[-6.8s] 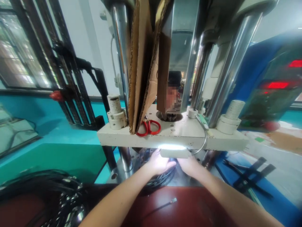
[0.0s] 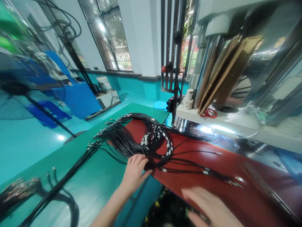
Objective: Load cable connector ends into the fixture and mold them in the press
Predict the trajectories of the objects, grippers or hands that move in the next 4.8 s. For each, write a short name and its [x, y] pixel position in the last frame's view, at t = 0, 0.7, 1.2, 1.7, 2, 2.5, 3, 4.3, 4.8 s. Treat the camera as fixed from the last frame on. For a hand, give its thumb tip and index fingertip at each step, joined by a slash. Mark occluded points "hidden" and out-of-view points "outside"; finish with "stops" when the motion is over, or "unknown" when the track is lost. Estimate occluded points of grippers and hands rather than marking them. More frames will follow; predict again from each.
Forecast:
small bunch of black cables with metal connectors: [182, 169] [153, 134] [162, 118] [173, 105] [176, 106] [153, 157] [175, 135] hidden hidden
large coiled bundle of black cables: [130, 137] [124, 137] [129, 138] [131, 139] [129, 135] [125, 133] [129, 134] [134, 133] [133, 134]
left hand: [150, 169]/[148, 162] [149, 163]/[153, 161] [165, 156]/[163, 154] [169, 164]/[166, 159] [151, 154]/[148, 153] [140, 134]/[138, 136] [132, 123]/[132, 129] [151, 111]/[150, 111] [137, 113]/[137, 114]
right hand: [189, 211]/[183, 192] [147, 130]/[147, 136] [149, 90]/[151, 90] [152, 84]/[154, 83] [176, 99]/[174, 109] [155, 164]/[157, 165] [167, 134]/[166, 135] unknown

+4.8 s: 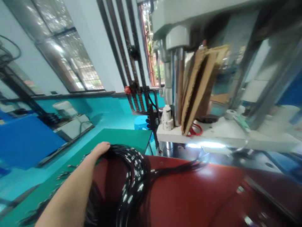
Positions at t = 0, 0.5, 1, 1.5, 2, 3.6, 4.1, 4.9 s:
large coiled bundle of black cables: [106, 177] [100, 187] stops
left hand: [108, 145]/[109, 146] [171, 202]/[176, 196] outside outside outside [210, 204]/[199, 177] [236, 209]/[222, 185] [230, 198]/[225, 197]

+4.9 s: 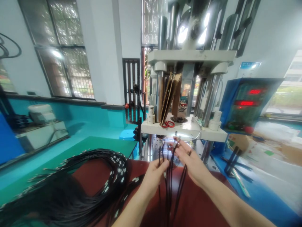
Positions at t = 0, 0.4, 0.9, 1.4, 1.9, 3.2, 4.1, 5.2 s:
small bunch of black cables with metal connectors: [171, 182] [173, 183] [168, 185] [164, 188] [168, 190] [201, 218] [187, 223] outside
long metal fixture bar: [235, 206] [235, 206] [235, 206] [235, 206] [235, 206] [235, 206] [221, 204] [202, 184]
left hand: [171, 160]/[172, 166] [172, 165]/[169, 174] [160, 161]/[161, 169] [168, 157]/[167, 153] [173, 173]/[172, 167] [213, 195]/[216, 212] [204, 204]/[200, 204] [204, 202]/[202, 209]
right hand: [175, 148]/[171, 139] [181, 142]/[176, 140] [174, 153]/[174, 152] [164, 151]/[167, 161] [177, 141]/[177, 147] [189, 184]/[185, 190] outside [211, 203]/[203, 194]

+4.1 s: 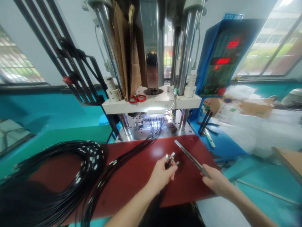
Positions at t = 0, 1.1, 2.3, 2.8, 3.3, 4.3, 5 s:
small bunch of black cables with metal connectors: [161, 184] [165, 189] [165, 187] [163, 187] [160, 189] stops
long metal fixture bar: [193, 160] [175, 150] [175, 152] [175, 153] [174, 154] [174, 153] [170, 155]
left hand: [177, 165]/[174, 166] [178, 163]/[176, 169] [173, 157]/[173, 163] [179, 160]/[176, 165] [168, 154]/[171, 161] [166, 150]/[169, 155] [172, 159]/[168, 161]
right hand: [205, 176]/[202, 176] [184, 162]/[178, 156] [184, 162]/[178, 156] [183, 162]/[178, 156] [183, 163]/[178, 157] [182, 162]/[177, 157] [179, 166]/[175, 159]

